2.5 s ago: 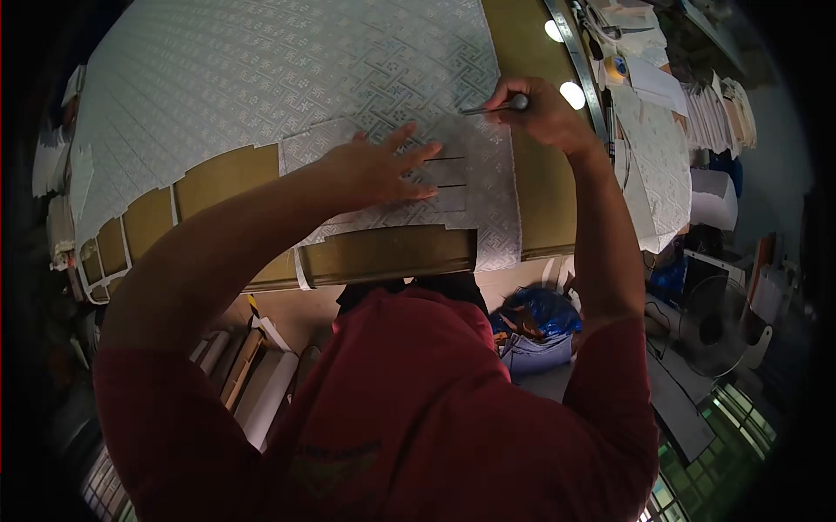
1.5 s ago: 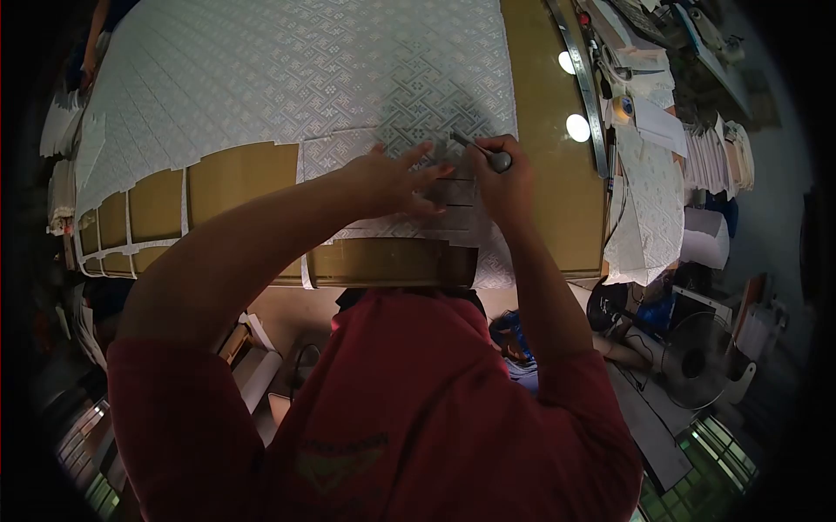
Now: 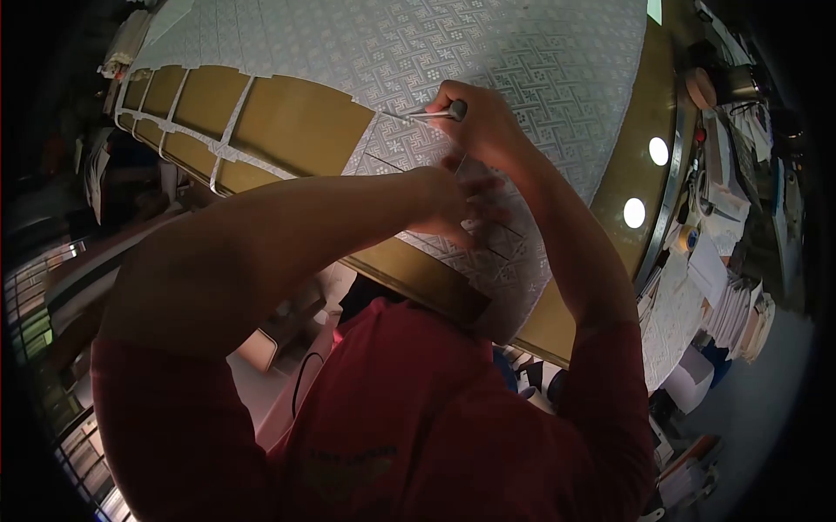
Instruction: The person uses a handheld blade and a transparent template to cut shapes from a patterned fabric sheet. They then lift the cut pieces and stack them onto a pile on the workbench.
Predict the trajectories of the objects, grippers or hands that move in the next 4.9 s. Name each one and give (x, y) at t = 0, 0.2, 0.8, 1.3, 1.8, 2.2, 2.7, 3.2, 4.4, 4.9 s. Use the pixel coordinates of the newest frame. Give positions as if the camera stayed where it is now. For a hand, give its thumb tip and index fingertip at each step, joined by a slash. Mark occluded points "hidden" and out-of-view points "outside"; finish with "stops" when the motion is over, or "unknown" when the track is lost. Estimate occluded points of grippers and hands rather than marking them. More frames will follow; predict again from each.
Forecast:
metal cutting blade with rounded handle: (441, 112) (444, 117) (423, 82) (426, 69) (443, 108) (429, 113) (406, 108) (373, 82) (568, 250) (505, 286)
transparent template with dark lines: (447, 202) (447, 200) (446, 196) (452, 189) (444, 188) (442, 188) (438, 187) (433, 188) (441, 208) (439, 196)
left hand: (449, 227)/(479, 243) (459, 244)/(497, 235) (472, 247)/(508, 224) (455, 238)/(479, 253) (451, 230)/(485, 247) (474, 254)/(510, 217) (477, 251)/(509, 214) (476, 244)/(500, 219) (403, 196)/(470, 217) (359, 202)/(356, 164)
right hand: (438, 121)/(438, 110) (438, 123)/(438, 113) (428, 96)/(421, 91) (427, 90)/(420, 84) (434, 118)/(434, 109) (421, 122)/(425, 112) (394, 113)/(399, 104) (379, 96)/(372, 89) (570, 254)/(570, 240) (475, 284)/(489, 278)

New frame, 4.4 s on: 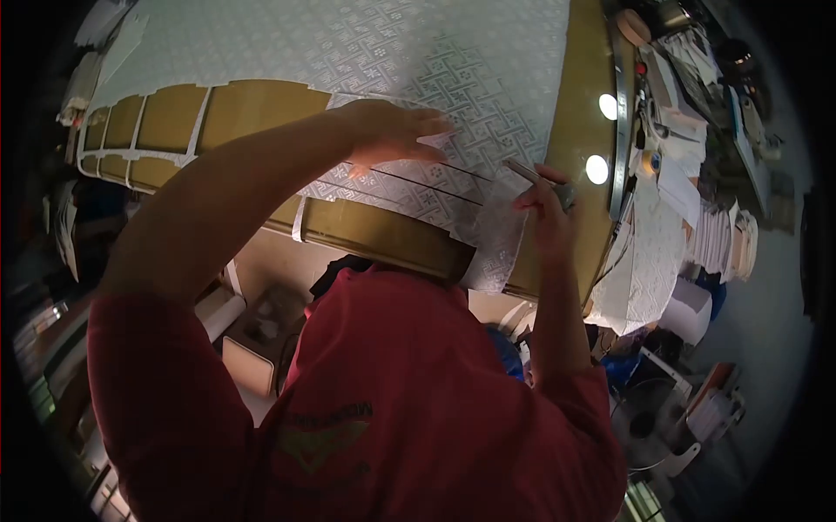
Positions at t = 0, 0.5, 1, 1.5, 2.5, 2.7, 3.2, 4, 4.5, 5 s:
metal cutting blade with rounded handle: (537, 180) (484, 224) (489, 69) (543, 148) (524, 162) (460, 171) (231, 241) (122, 129) (132, 94) (135, 97)
transparent template with dark lines: (408, 174) (401, 160) (423, 39) (418, 19) stops
single cut piece of patterned fabric: (408, 176) (408, 176) (392, 157) (407, 151) (265, 193) (261, 210) (221, 238) (124, 175) (107, 76) (127, 49)
left hand: (369, 162)/(436, 169) (328, 176)/(320, 139) (321, 170)/(315, 138) (342, 130)/(322, 99) (222, 238)/(213, 219) (218, 250)/(208, 234) (177, 282)/(171, 266) (103, 213)/(105, 210) (89, 98)/(91, 98) (110, 68)/(109, 69)
right hand: (539, 183)/(536, 171) (456, 230)/(467, 219) (444, 88)/(466, 69) (525, 159)/(531, 141) (498, 164)/(505, 163) (435, 182)/(440, 178) (229, 253)/(226, 240) (120, 147)/(119, 134) (129, 108)/(130, 95) (136, 106)/(136, 89)

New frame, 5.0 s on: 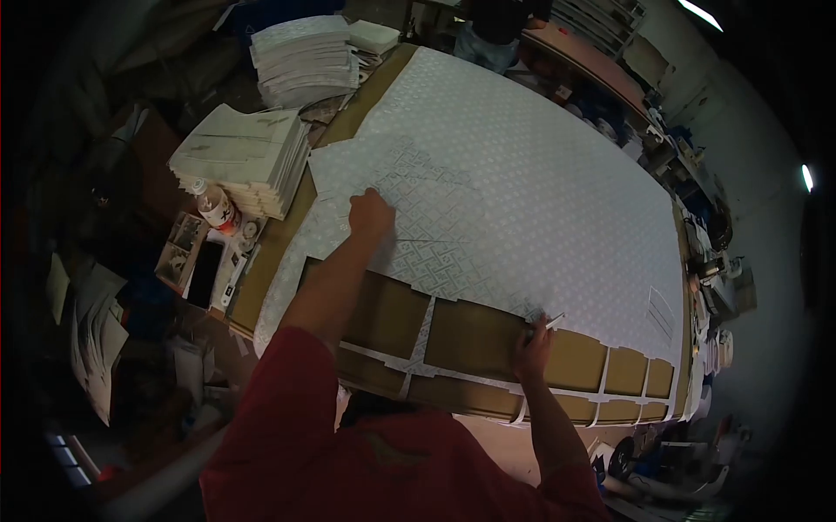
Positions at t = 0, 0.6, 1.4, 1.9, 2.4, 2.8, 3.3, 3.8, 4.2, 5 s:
metal cutting blade with rounded handle: (543, 328) (544, 327) (549, 325) (553, 324) (570, 361) (569, 349) (564, 360) (567, 360) (557, 354) (474, 326)
single cut piece of patterned fabric: (411, 193) (384, 176) hidden hidden hidden hidden hidden hidden hidden hidden
thin stack of patterned fabric pieces: (366, 167) (373, 171) (367, 170) (426, 215) (495, 337) (490, 348) (490, 351) (497, 339) (490, 331) (307, 8)
left hand: (387, 207)/(369, 199) (360, 197)/(327, 187) (331, 166)/(316, 163) (402, 217)/(390, 191) (471, 354)/(468, 338) (463, 370)/(455, 346) (464, 363)/(451, 333) (472, 355)/(460, 331) (464, 356)/(449, 329) (273, 15)/(264, 15)
right hand: (522, 332)/(539, 316) (524, 333)/(536, 320) (524, 334)/(536, 324) (526, 335)/(539, 326) (548, 371)/(565, 357) (544, 363)/(567, 342) (536, 368)/(560, 348) (544, 359)/(568, 346) (532, 354)/(552, 341) (448, 333)/(457, 325)

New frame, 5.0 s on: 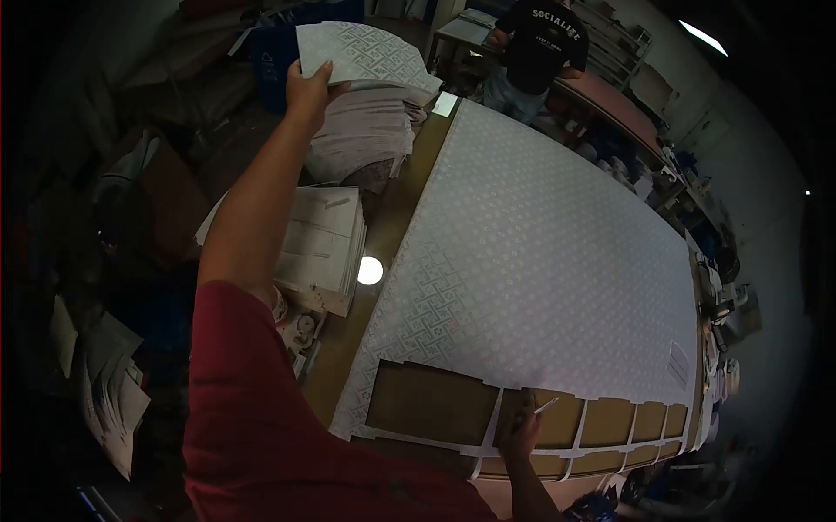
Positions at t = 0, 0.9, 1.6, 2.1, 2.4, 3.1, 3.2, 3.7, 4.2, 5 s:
metal cutting blade with rounded handle: (537, 411) (540, 415) (541, 414) (537, 413) (536, 407) (645, 416) (662, 422) (673, 415) stops
thin stack of patterned fabric pieces: (366, 56) (347, 76) (347, 74) hidden hidden hidden hidden hidden hidden hidden
thick stack of patterned fabric pieces: (370, 111) (352, 107) (353, 103) (356, 93) (361, 98) (514, 319) (512, 361) (515, 397) (515, 416) (520, 424)
left hand: (334, 65)/(316, 61) (312, 80)/(302, 96) (314, 78)/(306, 101) (320, 81)/(309, 96) (341, 78)/(342, 78) (504, 353)/(493, 317) (506, 401)/(503, 371) (528, 445)/(511, 430) (509, 486)/(497, 447) (525, 487)/(500, 450)
right hand: (512, 417)/(521, 411) (513, 417)/(521, 410) (513, 418)/(521, 410) (512, 416)/(521, 408) (513, 420)/(523, 412) (635, 424)/(641, 417) (654, 427)/(660, 420) (669, 397)/(679, 391) (583, 453)/(596, 401) (572, 454)/(579, 413)

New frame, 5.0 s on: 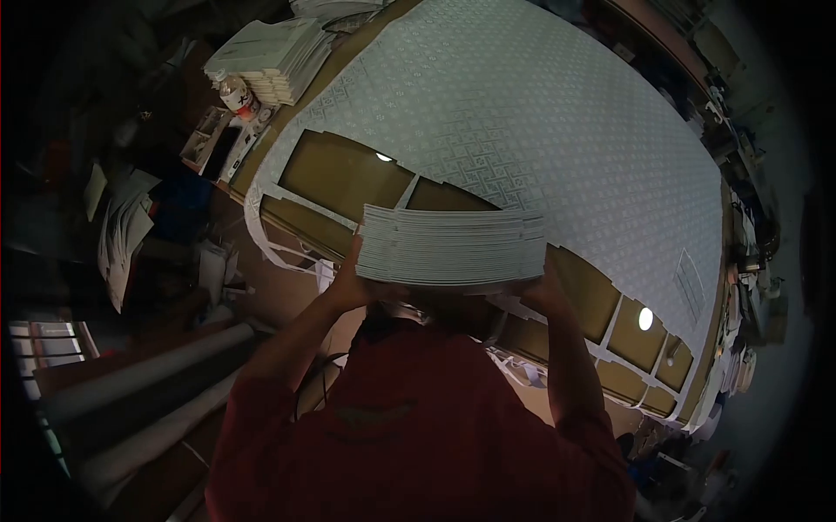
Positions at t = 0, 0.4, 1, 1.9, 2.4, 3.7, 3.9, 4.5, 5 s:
thick stack of patterned fabric pieces: (452, 248) (456, 238) (456, 253) (435, 257) (454, 253) (464, 278) (454, 250) (414, 240) (435, 257)
left hand: (406, 294)/(381, 224) (410, 294)/(372, 209) (410, 297)/(361, 217) (410, 306)/(405, 251) (406, 297)/(399, 261) (414, 319)/(375, 255) (407, 310)/(369, 245) (367, 271)/(375, 262) (391, 286)/(386, 270)
right hand: (498, 294)/(516, 236) (511, 281)/(518, 240) (503, 298)/(510, 253) (455, 272)/(482, 188) (576, 257)/(536, 222) (513, 307)/(515, 282) (518, 274)/(523, 240) (467, 210)/(464, 206) (486, 224)/(486, 215)

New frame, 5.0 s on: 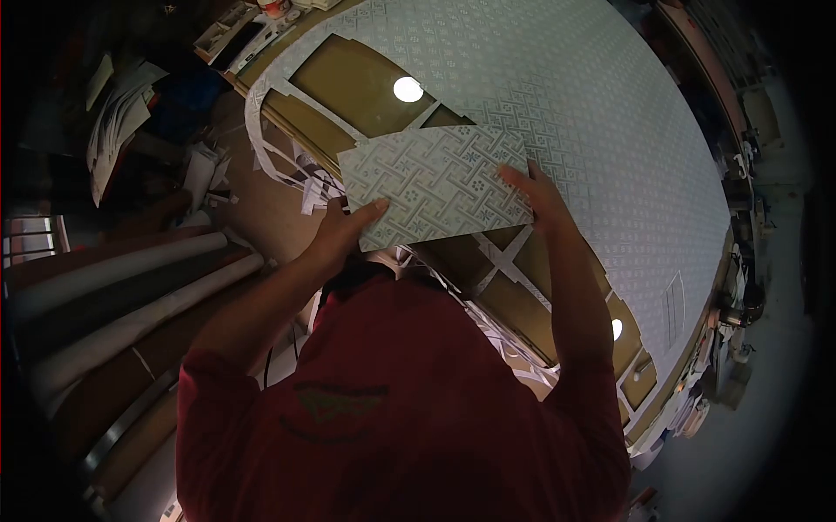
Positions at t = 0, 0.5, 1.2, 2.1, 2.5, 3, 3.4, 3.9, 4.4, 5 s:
left hand: (384, 202)/(381, 188) (375, 205)/(387, 203) (337, 220)/(355, 222) (252, 239)/(260, 228) (196, 122)/(211, 116) outside outside outside stops
right hand: (503, 165)/(502, 160) (503, 172)/(501, 164) (535, 225)/(567, 218) (256, 192)/(258, 166) (259, 147)/(272, 141) (280, 138)/(300, 146) (281, 136)/(299, 150) (287, 146)/(305, 155) (284, 141)/(302, 154) (282, 135)/(300, 147)

